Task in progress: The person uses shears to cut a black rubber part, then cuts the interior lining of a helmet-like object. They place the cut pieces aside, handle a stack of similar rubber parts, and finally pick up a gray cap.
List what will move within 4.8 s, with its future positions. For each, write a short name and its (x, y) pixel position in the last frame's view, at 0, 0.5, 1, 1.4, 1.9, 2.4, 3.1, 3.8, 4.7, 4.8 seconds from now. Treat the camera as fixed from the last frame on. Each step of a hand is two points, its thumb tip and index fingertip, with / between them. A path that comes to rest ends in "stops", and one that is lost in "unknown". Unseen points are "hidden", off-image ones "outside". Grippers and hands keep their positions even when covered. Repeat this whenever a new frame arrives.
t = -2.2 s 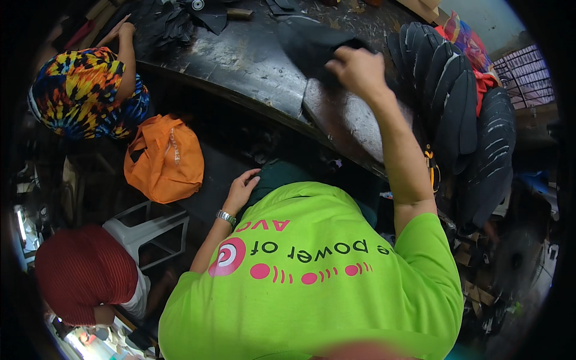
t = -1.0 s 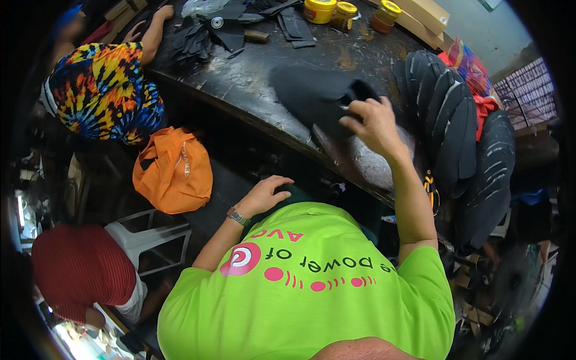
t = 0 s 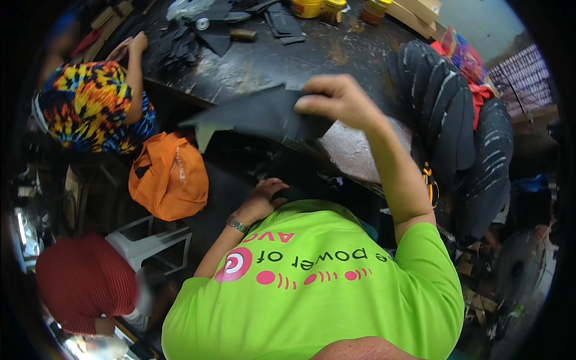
black shoe upper: (261, 113) (350, 68) (338, 64) (318, 89) (359, 110) (374, 109) (375, 117) stops
short stack of black shoe uppers: (434, 103) (434, 103) (434, 103) (434, 103) (434, 103) (434, 103) (428, 99) (426, 92) stops
left hand: (284, 201)/(286, 187) (284, 202)/(286, 187) (286, 202)/(288, 186) (292, 206)/(299, 189) (351, 137)/(356, 110) (374, 111)/(381, 95) (395, 58)/(375, 64) (392, 59)/(385, 65) (398, 53)/(394, 60) (402, 55)/(395, 60)
right hand: (302, 103)/(305, 95) (361, 75)/(369, 72) (350, 72)/(356, 65) (330, 107)/(340, 98) (369, 163)/(376, 140) (438, 181)/(448, 170) (425, 160)/(443, 138) (429, 144)/(449, 121) (436, 140)/(448, 119) (439, 142)/(443, 128)

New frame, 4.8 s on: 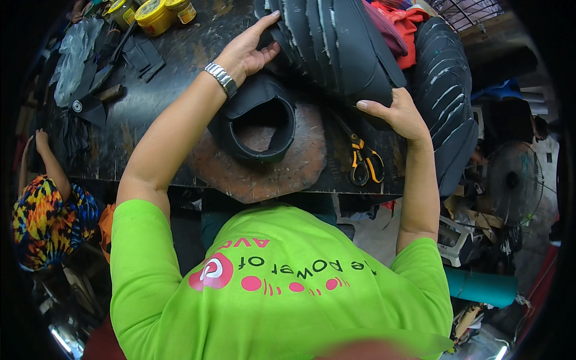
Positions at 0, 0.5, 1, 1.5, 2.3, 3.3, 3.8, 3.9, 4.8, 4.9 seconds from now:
short stack of black shoe uppers: (331, 45) (348, 55) (273, 133) (260, 125) (263, 86) (253, 88) (268, 64) (336, 54) (463, 250) (462, 251)
left hand: (276, 17)/(274, 25) (298, 15)/(306, 15) (209, 134)/(217, 117) (179, 69)/(183, 47) (191, 72)/(201, 64) (194, 94)/(177, 75) (186, 82)/(183, 71) (191, 81)/(193, 73) (440, 171)/(457, 159) (432, 159)/(448, 145)
right hand: (359, 107)/(363, 83) (375, 102)/(372, 92) (313, 228)/(324, 177) (300, 215)/(303, 166) (276, 171)/(267, 136) (254, 181)/(257, 169) (267, 133)/(276, 131) (349, 122)/(325, 122) (461, 267)/(456, 256) (455, 266)/(451, 257)

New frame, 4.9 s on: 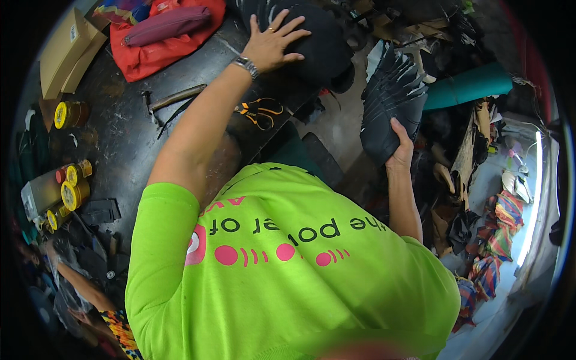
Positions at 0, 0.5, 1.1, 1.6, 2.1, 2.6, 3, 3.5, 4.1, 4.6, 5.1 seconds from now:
short stack of black shoe uppers: (393, 99) (381, 81) (332, 81) (332, 74) (343, 68) (352, 57) (354, 61) (359, 63) (365, 57) (299, 59) (288, 50)
long stack of black shoe uppers: (306, 36) (310, 36) (288, 24) outside outside outside outside outside outside (203, 92) (195, 109)
left hand: (304, 56)/(308, 32) (299, 47)/(301, 25) (289, 49)/(292, 21) (259, 20)/(261, 10) (217, 1)/(226, 11) outside/(212, 0) outside/(203, 0) outside outside (78, 136)/(78, 140) (143, 158)/(129, 158)
right hand: (393, 118)/(387, 110) (362, 135)/(367, 121) (334, 140)/(331, 125) (337, 128)/(335, 110) (361, 128)/(355, 108) (378, 117)/(366, 95) (382, 115)/(369, 94) (382, 116)/(368, 90) (399, 122)/(375, 101) (341, 52)/(308, 55) (326, 31)/(313, 40)

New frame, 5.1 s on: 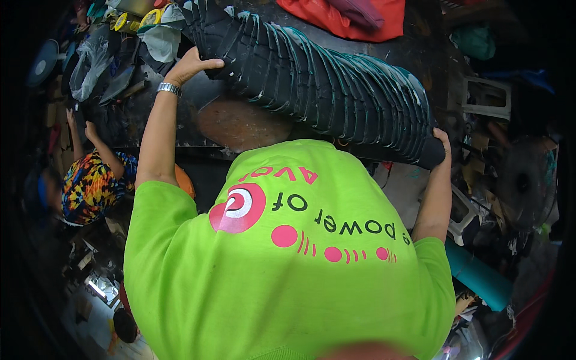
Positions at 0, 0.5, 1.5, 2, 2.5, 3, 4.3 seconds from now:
short stack of black shoe uppers: (396, 112) (392, 114) (397, 103) (386, 95) (390, 113) (392, 98) (404, 78)
long stack of black shoe uppers: (292, 74) (289, 72) (299, 72) (287, 70) (299, 82) (284, 70) (263, 88)
left hand: (223, 61)/(215, 49) (226, 52)/(224, 40) (399, 162)/(438, 152) (398, 153)/(432, 137) (339, 73)/(351, 48) (205, 57)/(197, 53) (185, 92)/(199, 92)
right hand: (435, 130)/(420, 125) (441, 118)/(419, 115) (437, 118)/(418, 109) (437, 130)/(423, 124) (434, 132)/(418, 120) (447, 126)/(434, 113) (461, 115)/(444, 98)

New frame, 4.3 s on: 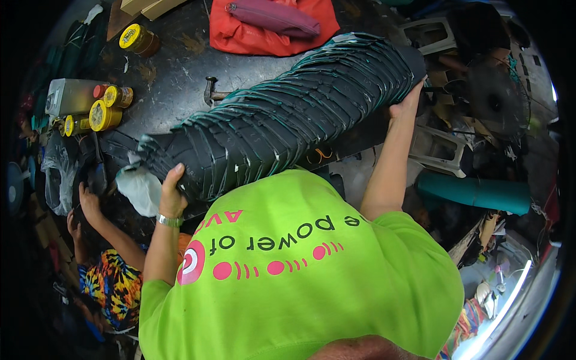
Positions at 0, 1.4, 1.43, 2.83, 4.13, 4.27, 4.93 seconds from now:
short stack of black shoe uppers: (371, 72) (458, 89) (462, 93) hidden (397, 331) (399, 325) (387, 355)
long stack of black shoe uppers: (252, 130) (332, 121) (341, 121) (464, 211) (418, 281) (415, 284) (416, 308)
left hand: (180, 164)/(191, 158) (195, 200)/(219, 172) (199, 202)/(223, 171) (340, 71)/(349, 63) (455, 206)/(443, 208) (448, 220)/(436, 221) (447, 273)/(440, 274)
right hand: (423, 76)/(402, 66) (455, 104)/(446, 81) (460, 109)/(451, 86) (480, 273)/(489, 257) (370, 338)/(380, 332) (376, 331)/(385, 325) (355, 358)/(355, 355)

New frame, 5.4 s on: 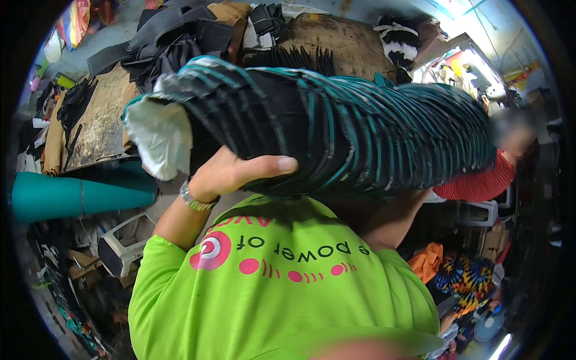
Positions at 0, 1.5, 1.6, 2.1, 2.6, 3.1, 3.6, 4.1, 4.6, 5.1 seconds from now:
short stack of black shoe uppers: (445, 133) (371, 42) (368, 41) (365, 35) (372, 34) (375, 40) (371, 38) (356, 32) hidden hidden
long stack of black shoe uppers: (311, 130) (305, 25) (306, 25) (303, 16) (309, 12) (310, 16) (308, 16) (296, 10) (270, 11) outside
left hand: (289, 165)/(294, 142) (255, 1)/(262, 1) outside (272, 0)/(275, 0) outside outside (247, 1)/outside outside outside (326, 107)/(341, 88)
right hand: (463, 181)/(455, 150) (383, 70)/(371, 59) (382, 67)/(371, 57) (360, 36)/(348, 45) (375, 47)/(374, 61) (396, 57)/(404, 71) (381, 57)/(394, 65) (361, 40)/(377, 47) (378, 80)/(382, 80) (359, 119)/(377, 115)

